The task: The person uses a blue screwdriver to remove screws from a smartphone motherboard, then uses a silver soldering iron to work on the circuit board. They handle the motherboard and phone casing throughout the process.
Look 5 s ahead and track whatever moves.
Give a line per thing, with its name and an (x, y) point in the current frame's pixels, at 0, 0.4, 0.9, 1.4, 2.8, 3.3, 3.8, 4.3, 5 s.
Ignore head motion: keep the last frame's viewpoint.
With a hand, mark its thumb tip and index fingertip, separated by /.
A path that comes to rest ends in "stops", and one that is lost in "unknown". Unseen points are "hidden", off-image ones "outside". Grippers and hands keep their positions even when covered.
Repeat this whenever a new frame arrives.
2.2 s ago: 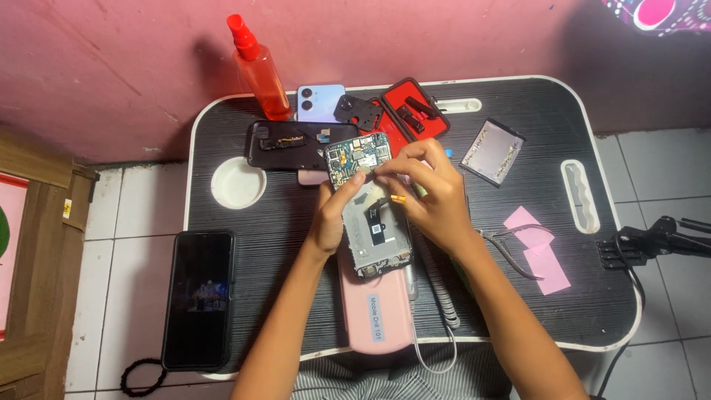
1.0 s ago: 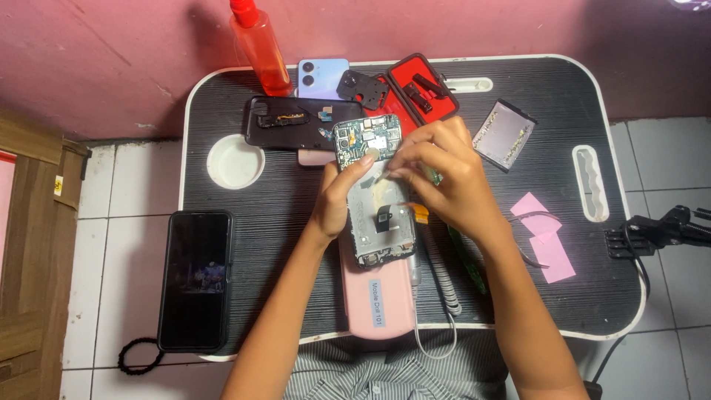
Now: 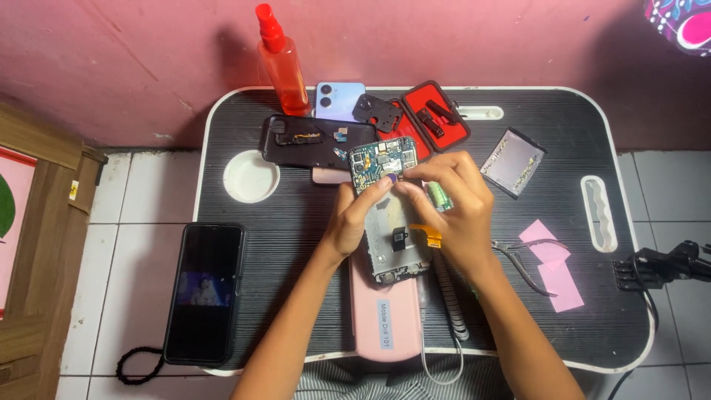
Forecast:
opened smartphone chassis with motherboard: (391, 211) (390, 210) (390, 210) (389, 213) (393, 219) (365, 189) (345, 209) (347, 205) (356, 203)
left hand: (398, 177)/(396, 193) (400, 178)/(399, 191) (399, 176)/(397, 193) (397, 176)/(394, 191) (401, 174)/(396, 180) (348, 156)/(370, 154) (369, 170)/(378, 166) (355, 161)/(371, 169) (353, 172)/(380, 171)
right hand: (401, 180)/(408, 170) (403, 178)/(405, 171) (404, 178)/(403, 173) (407, 185)/(395, 181) (428, 172)/(417, 159) (434, 164)/(430, 159) (496, 293)/(498, 281) (473, 294)/(470, 289) (458, 296)/(456, 297)

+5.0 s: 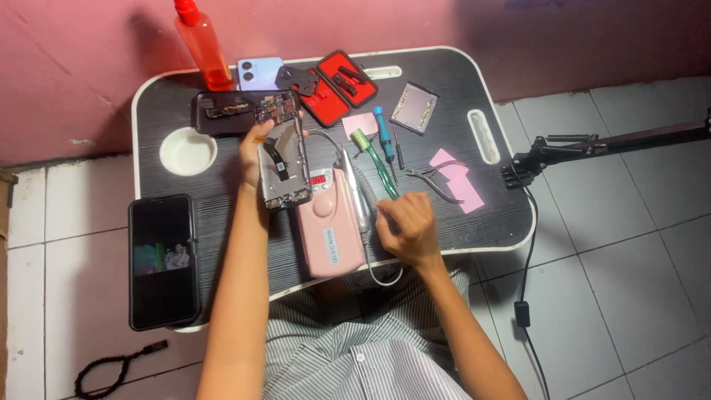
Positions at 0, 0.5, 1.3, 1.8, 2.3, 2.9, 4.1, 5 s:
opened smartphone chassis with motherboard: (283, 151) (263, 164) (273, 156) (283, 151) (276, 146) (276, 151) (278, 153) (293, 145)
left hand: (275, 123)/(299, 121) (252, 135)/(280, 127) (257, 127)/(285, 130) (268, 124)/(294, 127) (265, 120)/(295, 112) (262, 123)/(292, 119) (266, 125)/(295, 129) (279, 120)/(298, 130)
right hand: (381, 211)/(379, 211) (375, 210)/(374, 202) (369, 215)/(365, 204) (370, 186)/(348, 182) (359, 330)/(367, 353) (409, 320)/(439, 316) (387, 112)/(373, 92) (346, 101)/(335, 92)

